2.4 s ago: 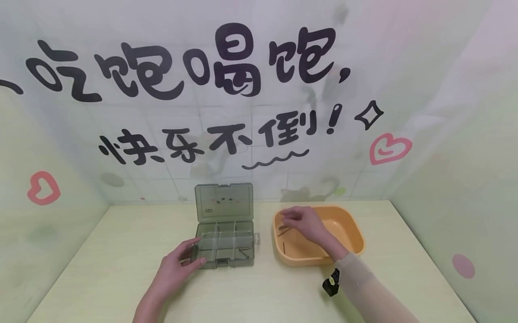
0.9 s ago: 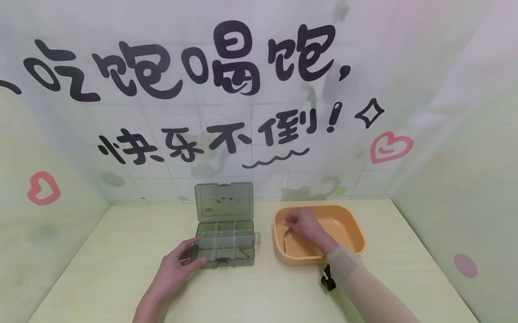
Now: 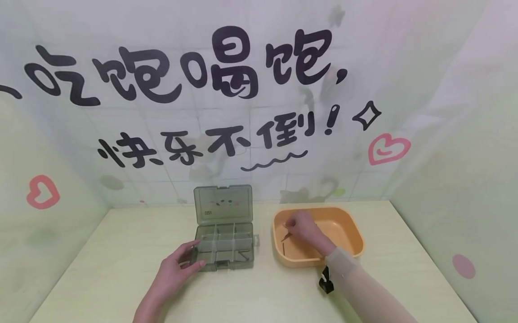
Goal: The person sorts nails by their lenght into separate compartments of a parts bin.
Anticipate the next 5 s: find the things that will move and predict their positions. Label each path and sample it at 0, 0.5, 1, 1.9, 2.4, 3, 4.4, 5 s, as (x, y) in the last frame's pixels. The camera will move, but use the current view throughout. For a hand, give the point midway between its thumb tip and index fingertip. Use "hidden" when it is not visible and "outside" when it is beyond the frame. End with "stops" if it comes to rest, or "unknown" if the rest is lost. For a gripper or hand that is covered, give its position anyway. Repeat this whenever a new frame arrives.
short dark nail: hidden hidden (286, 231) (266, 230) (247, 237) (239, 245) hidden hidden
right hand: (281, 229) (281, 227) (280, 228) (263, 232) (243, 240) (236, 245) (270, 232) (275, 242)

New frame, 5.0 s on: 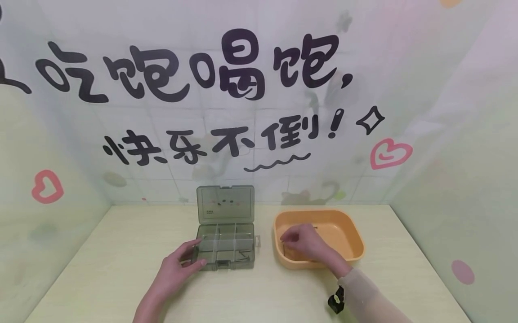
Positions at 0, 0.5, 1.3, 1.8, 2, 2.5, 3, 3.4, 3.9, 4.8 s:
long dark nail: (284, 250) (284, 251) (287, 251) (285, 249) (285, 248) (285, 243) (286, 235) (283, 226) (267, 230) (233, 245)
right hand: (277, 243) (275, 250) (282, 249) (288, 249) (289, 248) (285, 245) (283, 237) (281, 230) (264, 232) (230, 241)

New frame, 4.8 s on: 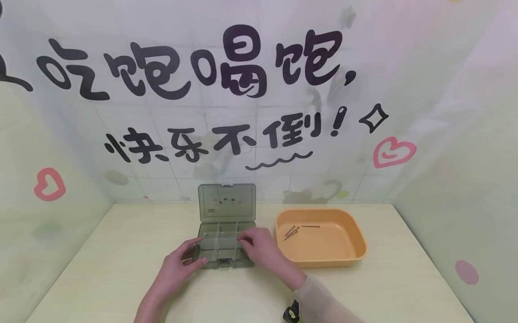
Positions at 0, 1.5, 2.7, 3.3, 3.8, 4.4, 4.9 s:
long dark nail: (234, 244) (225, 257) stops
right hand: (231, 240) (226, 240) (276, 220) (296, 220) (303, 223) (308, 225) (306, 229)

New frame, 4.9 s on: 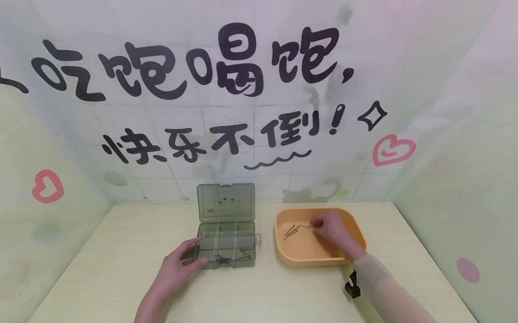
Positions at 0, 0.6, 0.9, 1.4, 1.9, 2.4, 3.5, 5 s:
long dark nail: (308, 226) (307, 227) (307, 227) (306, 224) (303, 222) (298, 223) (271, 231) (226, 243)
right hand: (306, 228) (304, 229) (305, 231) (303, 228) (302, 225) (297, 227) (271, 234) (224, 247)

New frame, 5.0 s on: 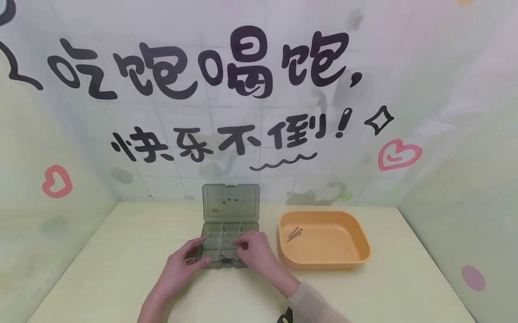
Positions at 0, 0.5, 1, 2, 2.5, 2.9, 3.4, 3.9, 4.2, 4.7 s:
long dark nail: (230, 243) (228, 250) (228, 254) stops
right hand: (229, 246) (225, 248) (226, 247) (265, 228) (288, 221) (293, 222) (293, 230) (289, 237) stops

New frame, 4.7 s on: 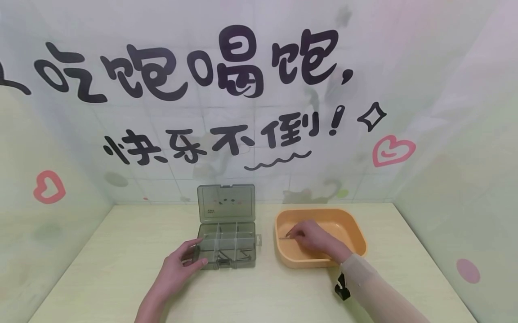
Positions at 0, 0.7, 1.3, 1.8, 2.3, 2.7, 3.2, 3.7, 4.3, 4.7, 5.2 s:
long dark nail: (287, 238) (289, 231) (290, 229) (283, 228) (264, 231) (248, 234) (235, 240) (227, 245) (224, 250) (223, 256) (223, 256)
right hand: (285, 237) (289, 233) (291, 230) (283, 230) (265, 232) (250, 238) (236, 242) (227, 245) (224, 244) (227, 238) (238, 236)

